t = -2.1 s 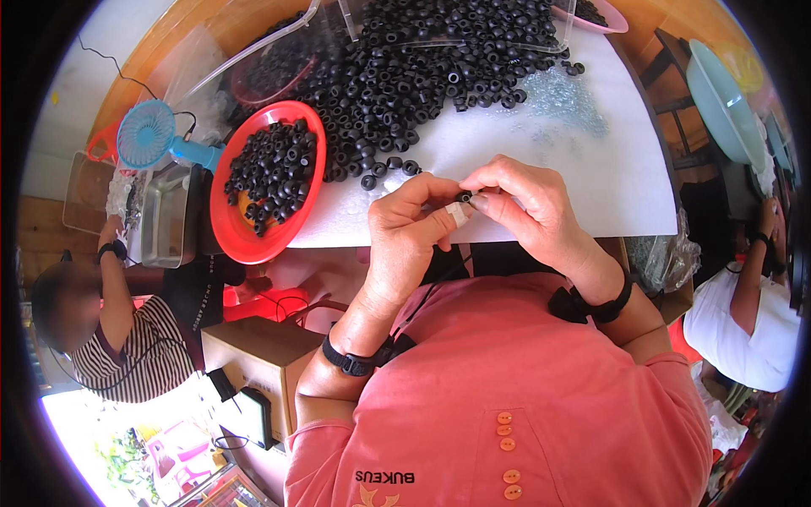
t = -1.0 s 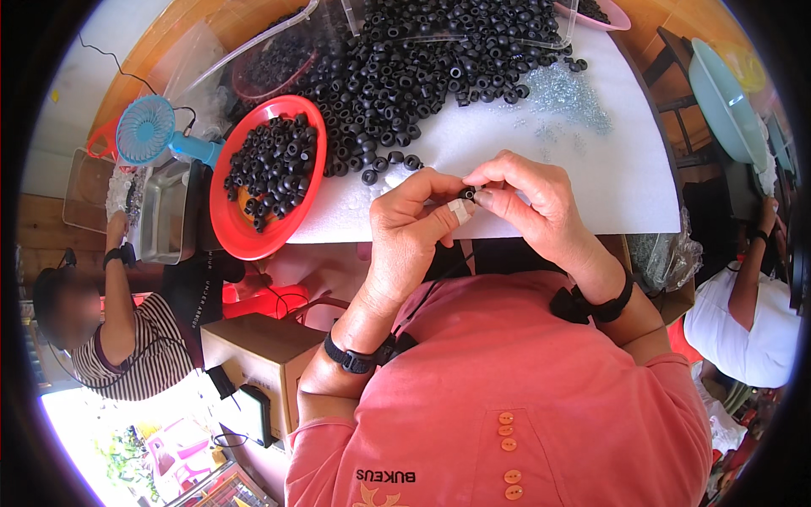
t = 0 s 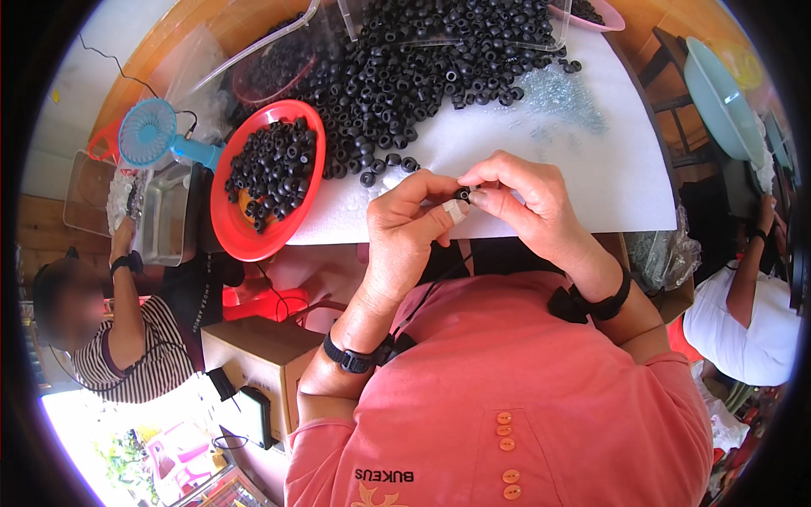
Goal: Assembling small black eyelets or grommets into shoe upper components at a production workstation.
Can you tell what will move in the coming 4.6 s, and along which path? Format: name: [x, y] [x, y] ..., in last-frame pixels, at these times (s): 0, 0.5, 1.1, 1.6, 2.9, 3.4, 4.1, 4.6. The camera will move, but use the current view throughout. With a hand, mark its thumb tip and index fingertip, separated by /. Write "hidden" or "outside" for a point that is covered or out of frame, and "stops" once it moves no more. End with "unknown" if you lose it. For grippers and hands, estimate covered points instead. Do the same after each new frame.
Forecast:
left hand: [461, 206]/[459, 191] [445, 196]/[446, 179] [447, 197]/[449, 177] [449, 200]/[450, 180] [454, 204]/[455, 185] [461, 205]/[461, 187] unknown
right hand: [477, 191]/[472, 181] [465, 182]/[460, 176] [474, 180]/[470, 172] [471, 186]/[465, 178] [495, 202]/[493, 197] stops

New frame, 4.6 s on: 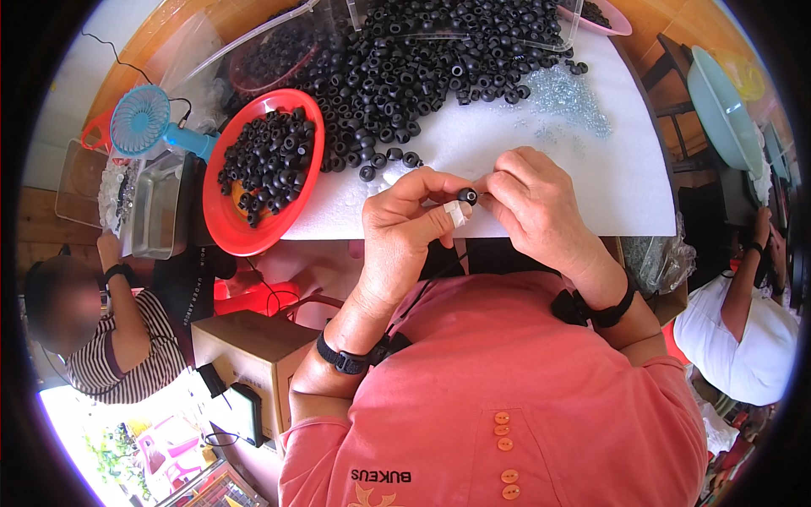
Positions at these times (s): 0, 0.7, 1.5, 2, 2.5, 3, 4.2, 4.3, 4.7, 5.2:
black round plastic eyelet housing: [468, 196] [463, 195] [470, 177] [472, 172] [473, 176] [450, 153] [457, 149] [461, 158] [461, 165] [461, 173]
small black insert ring: hidden hidden [500, 174] [485, 159] [478, 160] [465, 213] [471, 167] [477, 151] [471, 156] [463, 161]
left hand: [462, 207]/[464, 189] [457, 205]/[460, 184] [465, 182]/[471, 164] [467, 178]/[475, 160] [471, 182]/[474, 169] [447, 160]/[454, 144] [444, 152]/[452, 135] [453, 162]/[463, 148] [456, 168]/[463, 158] [457, 175]/[461, 166]
right hand: [492, 198]/[494, 194] [500, 201]/[497, 197] [507, 177]/[515, 171] [491, 160]/[493, 156] [485, 161]/[489, 158] [475, 208]/[474, 203] [473, 173]/[478, 168] [483, 158]/[483, 152] [478, 155]/[478, 155] [470, 161]/[469, 162]

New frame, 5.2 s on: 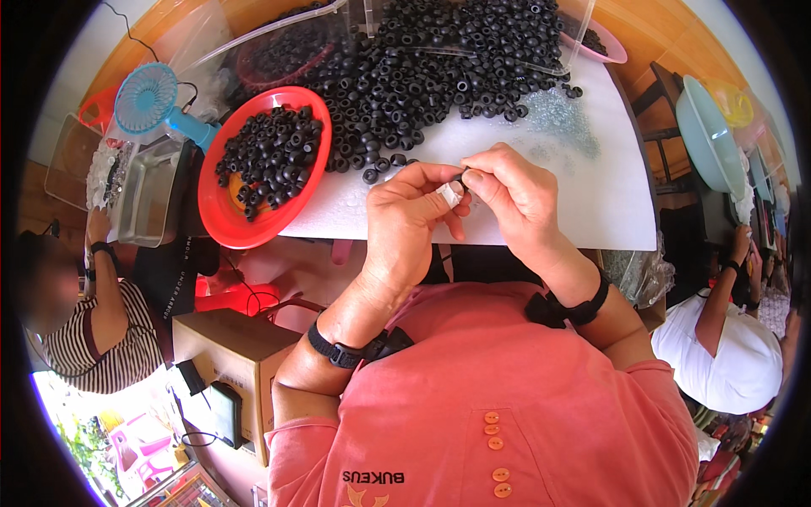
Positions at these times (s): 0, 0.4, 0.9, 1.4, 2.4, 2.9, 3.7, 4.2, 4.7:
small black insert ring: [465, 171] [473, 179] [481, 178] [478, 177] [476, 181] [471, 178] [472, 189] hidden hidden
right hand: [471, 171]/[471, 172] [479, 180]/[479, 174] [483, 188]/[481, 180] [479, 182]/[481, 183] [482, 189]/[479, 181] [478, 190]/[481, 183] [472, 198]/[479, 192] [458, 193]/[473, 185] [450, 203]/[462, 185]

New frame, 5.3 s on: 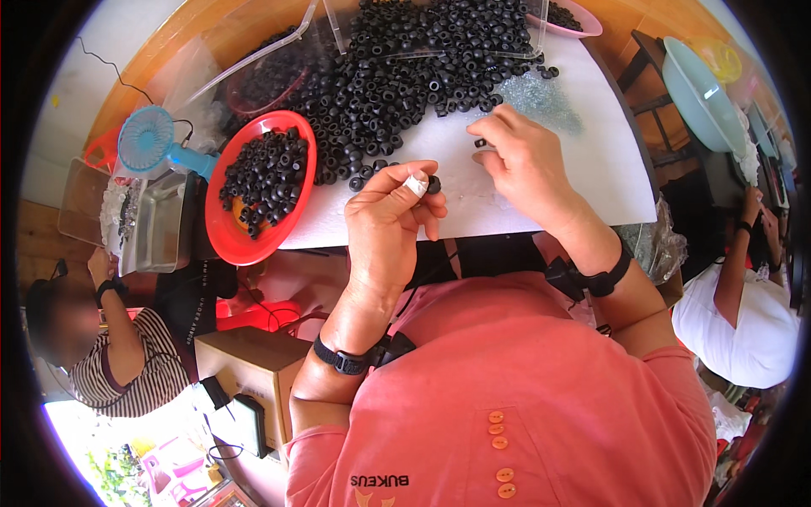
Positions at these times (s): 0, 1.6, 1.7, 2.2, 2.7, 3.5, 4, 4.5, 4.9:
black round plastic eyelet housing: [432, 185] [420, 190] [426, 188] [423, 188] [405, 200] [331, 325] [411, 305] [437, 291] [427, 293]
small black insert ring: [480, 143] hidden hidden [443, 166] [443, 166] hidden hidden hidden hidden
left hand: [416, 174]/[431, 168] [400, 190]/[421, 172] [406, 188]/[427, 169] [410, 190]/[425, 172] [399, 203]/[411, 182] [325, 335]/[329, 303] [405, 312]/[409, 290] [436, 294]/[437, 275] [423, 298]/[422, 277]
right hand: [481, 149]/[482, 136] [467, 148]/[464, 145] [470, 155]/[467, 153] [479, 147]/[472, 143] [469, 160]/[465, 152] [433, 158]/[434, 151] [438, 140]/[436, 129] [437, 141]/[429, 137] [431, 139]/[426, 137]

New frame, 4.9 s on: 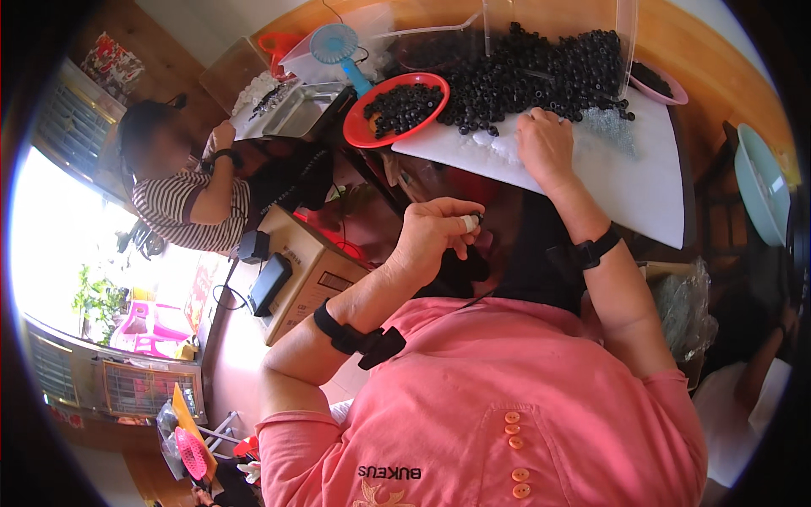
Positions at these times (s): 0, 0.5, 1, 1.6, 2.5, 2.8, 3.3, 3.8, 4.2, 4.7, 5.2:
black round plastic eyelet housing: [478, 218] [496, 175] [498, 150] [503, 148] [501, 157] [501, 162] [497, 167] [526, 149] [532, 152] stops
small black insert ring: hidden hidden hidden hidden [501, 137] [494, 146] [489, 151] [528, 130] [539, 132] hidden hidden
left hand: [473, 216]/[480, 207] [491, 175]/[502, 171] [491, 148]/[504, 143] [495, 148]/[506, 142] [497, 157]/[504, 150] [497, 161]/[504, 155] [494, 166]/[499, 161] [523, 148]/[528, 144] [530, 152]/[533, 149] [532, 157]/[535, 154] [528, 148]/[534, 146]
right hand: [525, 132]/[523, 131] [529, 138]/[538, 135] [529, 142]/[534, 141] [524, 140]/[526, 141] [513, 140]/[515, 142] [506, 149]/[513, 150] [508, 158]/[508, 156] [538, 141]/[541, 139] [540, 147]/[550, 147] [540, 158]/[548, 153] [534, 161]/[543, 151]

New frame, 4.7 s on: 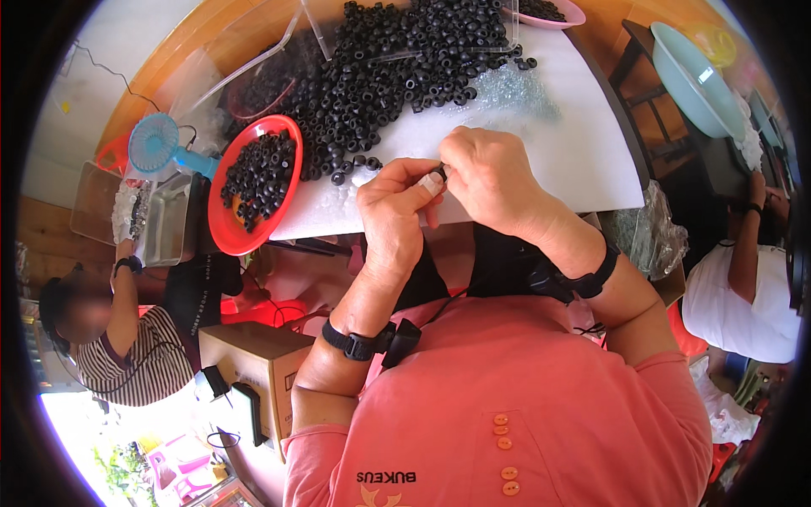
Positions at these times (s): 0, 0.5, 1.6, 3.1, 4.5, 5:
left hand: [435, 175]/[437, 167] [427, 166]/[433, 159] [444, 177]/[451, 184] [417, 149]/[395, 104] [481, 144]/[478, 139] [474, 146]/[474, 144]
right hand: [446, 173]/[455, 164] [440, 178]/[449, 166] [445, 191]/[460, 170] [451, 208]/[464, 203] [479, 130]/[482, 126] [486, 135]/[486, 126]

